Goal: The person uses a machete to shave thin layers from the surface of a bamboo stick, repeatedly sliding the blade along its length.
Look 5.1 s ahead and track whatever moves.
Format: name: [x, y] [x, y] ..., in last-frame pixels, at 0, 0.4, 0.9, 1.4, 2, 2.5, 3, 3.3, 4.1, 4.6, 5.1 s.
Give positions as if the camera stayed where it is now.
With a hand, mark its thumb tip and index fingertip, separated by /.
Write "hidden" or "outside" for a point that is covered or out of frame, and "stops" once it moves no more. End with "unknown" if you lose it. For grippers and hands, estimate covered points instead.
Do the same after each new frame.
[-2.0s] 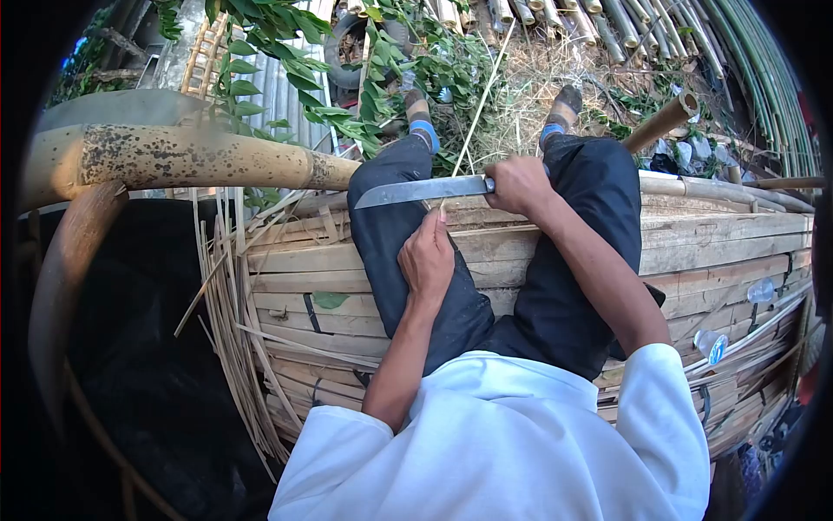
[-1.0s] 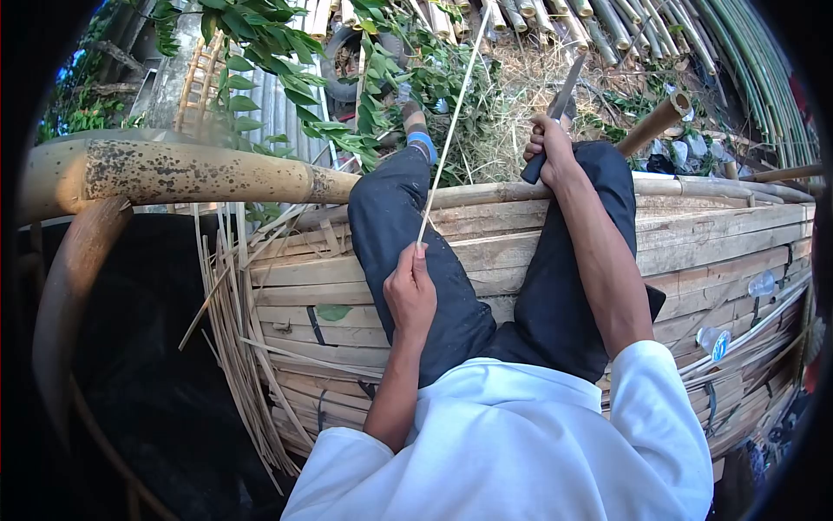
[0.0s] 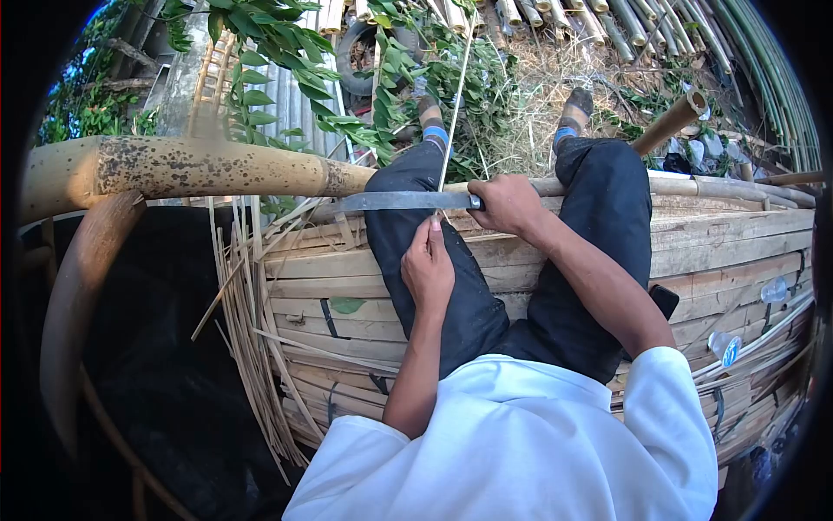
machete with black handle: [423, 199] [422, 201] [424, 205] [435, 204] [453, 165] [469, 124] [457, 148] [463, 151] [481, 102] [457, 144] [428, 220]
thin pale bamboo stick: [454, 117] [458, 120] [460, 126] [467, 132] [455, 139] [455, 141] [452, 155] [445, 167] [443, 183] [431, 208] [416, 237]
left hand: [434, 219]/[433, 216] [441, 224]/[439, 228] [438, 226]/[440, 229] [440, 227]/[440, 233] [432, 230]/[434, 238] [428, 242]/[430, 248] [405, 274]/[405, 275] [388, 290]/[390, 290] [396, 300]/[398, 302] [381, 325]/[383, 328] [379, 351]/[383, 351]
right hand: [475, 205]/[479, 194] [473, 206]/[478, 195] [475, 206]/[477, 195] [481, 204]/[483, 192] [498, 175]/[503, 168] [508, 151]/[513, 151] [508, 154]/[509, 145] [515, 151]/[516, 140] [513, 138]/[520, 139] [507, 163]/[509, 157] [480, 213]/[481, 202]

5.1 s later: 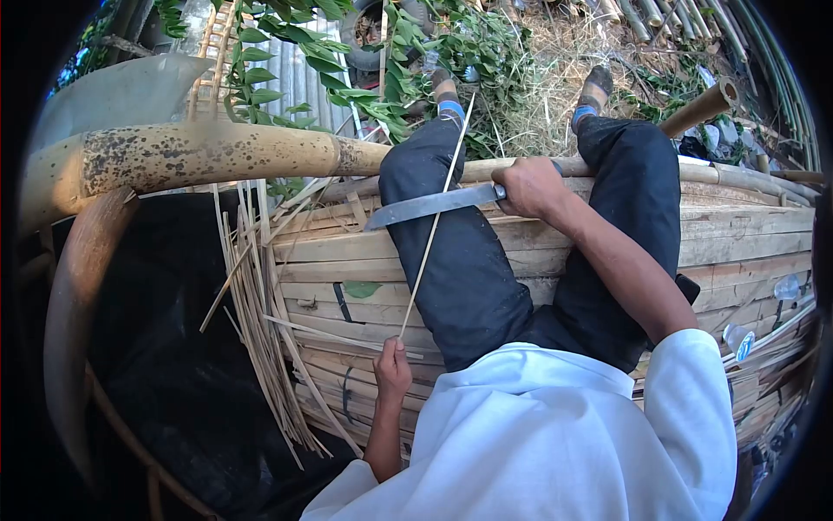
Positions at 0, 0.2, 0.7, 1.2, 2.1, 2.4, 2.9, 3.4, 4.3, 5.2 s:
machete with black handle: [450, 201] [462, 153] [470, 140] [457, 149] [452, 143] [448, 144] [459, 120] [479, 88] [445, 193] [443, 178]
thin pale bamboo stick: [436, 218] [438, 215] [434, 217] [432, 213] [435, 211] [430, 212] [428, 215] [442, 193] [440, 171] [438, 173]
left hand: [399, 339]/[402, 339] [397, 336]/[400, 336] [399, 336]/[401, 337] [401, 336]/[405, 337] [404, 335]/[407, 337] [405, 334]/[408, 340] [406, 336]/[409, 342] [414, 317]/[422, 329] [430, 279]/[432, 288] [429, 279]/[433, 289]
right hand: [506, 194]/[506, 182] [518, 168]/[524, 161] [519, 152]/[524, 150] [512, 159]/[519, 156] [503, 159]/[511, 153] [498, 159]/[506, 154] [501, 151]/[510, 151] [505, 139]/[509, 139] [494, 202]/[502, 194] [490, 186]/[499, 183]

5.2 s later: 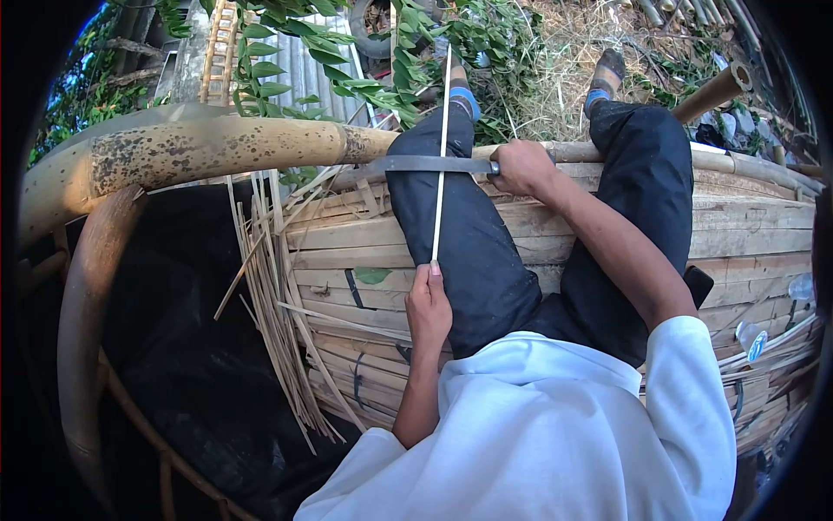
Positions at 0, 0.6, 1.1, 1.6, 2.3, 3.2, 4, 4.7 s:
machete with black handle: [449, 164] [458, 130] [470, 104] [442, 151] [455, 135] [509, 87] [427, 217] [432, 171]
thin pale bamboo stick: [442, 159] [443, 161] [447, 148] [446, 158] [450, 171] [452, 174] [434, 131] [440, 139]
left hand: [434, 266]/[439, 275] [432, 262]/[439, 277] [433, 263]/[440, 279] [432, 269]/[437, 275] [433, 278]/[435, 286] [424, 294]/[427, 304] [433, 254]/[447, 272] [437, 258]/[452, 278]
right hand: [497, 172]/[507, 169] [500, 158]/[507, 155] [498, 139]/[505, 136] [491, 163]/[498, 159] [501, 151]/[513, 149] [531, 117]/[539, 118] [480, 212]/[478, 197] [485, 178]/[488, 167]

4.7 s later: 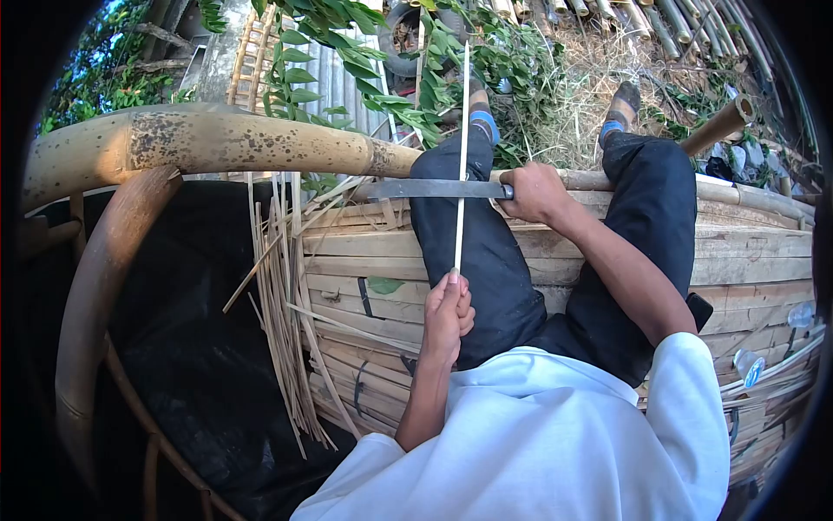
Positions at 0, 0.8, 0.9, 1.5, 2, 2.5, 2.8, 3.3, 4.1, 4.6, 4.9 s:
machete with black handle: [453, 189] [456, 203] [454, 189] [457, 178] [451, 209] [456, 207] [474, 161] [454, 217] [457, 202] stops
thin pale bamboo stick: [463, 159] [469, 163] [466, 165] [474, 170] [464, 199] [465, 206] [464, 220] [465, 214] [464, 217] [462, 220] [461, 224]
left hand: [452, 270]/[464, 289] [459, 277]/[470, 295] [456, 277]/[468, 296] [462, 283]/[473, 301] [454, 304]/[463, 319] [453, 305]/[460, 319] [452, 324]/[458, 338] [450, 323]/[457, 337] unknown
right hand: [502, 199]/[505, 189] [497, 207]/[503, 199] [500, 195]/[506, 188] [499, 191]/[505, 185] [494, 213]/[497, 205] [499, 208]/[500, 199] [513, 181]/[517, 176] [499, 213]/[494, 202] [503, 204]/[498, 192] stops

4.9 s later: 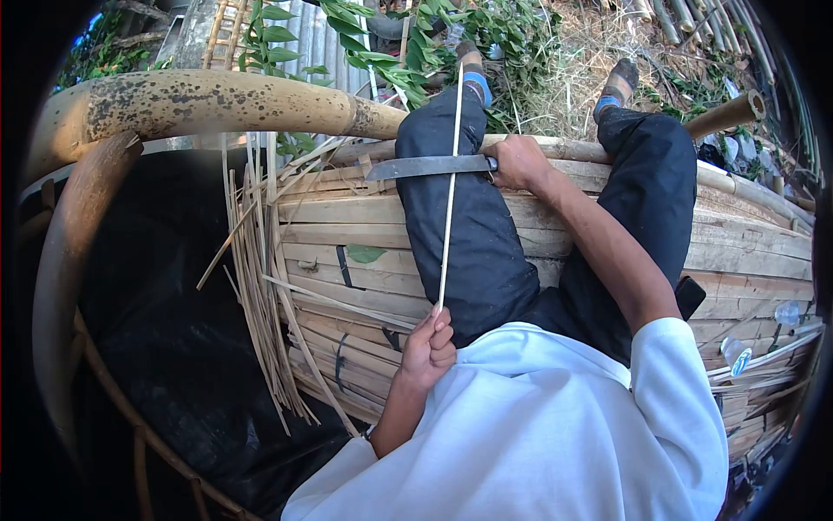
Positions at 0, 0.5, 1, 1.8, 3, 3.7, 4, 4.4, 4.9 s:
machete with black handle: [446, 164] [459, 120] [453, 138] [434, 224] [440, 206] [444, 207] [479, 78] [474, 99] [467, 117]
thin pale bamboo stick: [452, 189] [452, 215] [452, 225] [462, 122] [438, 103] [436, 105] [435, 99] [454, 100] [431, 94]
left hand: [433, 306]/[436, 323] [430, 337]/[433, 355] [427, 350]/[434, 367] [438, 259]/[451, 280] [431, 213]/[443, 233] [419, 223]/[430, 250] [425, 227]/[436, 251] [436, 223]/[450, 251] [420, 217]/[430, 237]
right hand: [495, 169]/[489, 157] [497, 147]/[505, 145] [497, 151]/[502, 146] [492, 202]/[489, 188] [502, 196]/[499, 181] [502, 187]/[500, 177] [524, 118]/[527, 114] [523, 128]/[527, 123] [520, 146]/[529, 143]

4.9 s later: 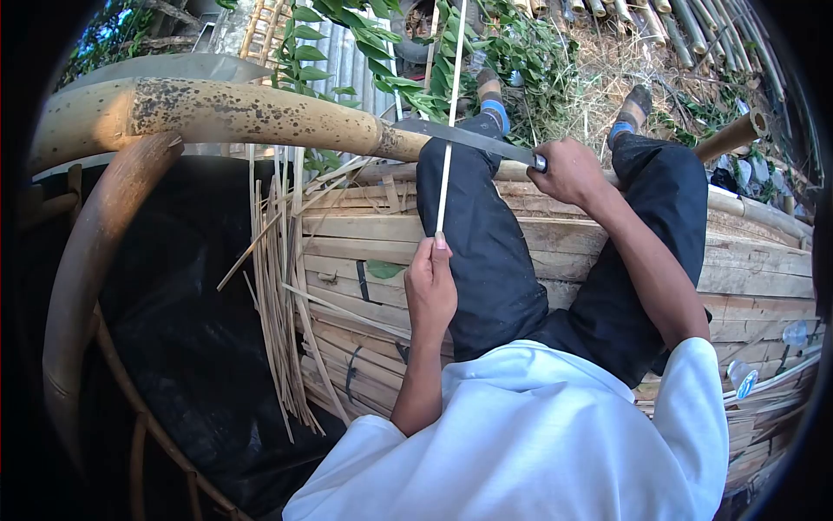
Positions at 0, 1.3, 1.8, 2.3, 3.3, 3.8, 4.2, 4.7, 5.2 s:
machete with black handle: [484, 143] [451, 226] [479, 172] [456, 205] [474, 166] [492, 145] [594, 84] [542, 93] [532, 102]
thin pale bamboo stick: [452, 121] [465, 129] [457, 134] [462, 132] [478, 161] [466, 177] [425, 190] [478, 180] [503, 182]
left hand: [438, 235]/[446, 254] [447, 237]/[452, 245] [440, 237]/[448, 257] [444, 243]/[450, 260] [442, 274]/[444, 290] [422, 307]/[424, 314] [397, 326]/[402, 337] [432, 311]/[442, 324] [460, 293]/[466, 306]
right hand: [533, 172]/[541, 169] [509, 221]/[511, 210] [532, 179]/[536, 172] [514, 205]/[517, 193] [525, 174]/[528, 168] [543, 152]/[544, 143] [579, 104]/[584, 115] [516, 118]/[512, 132] [504, 139]/[505, 157]

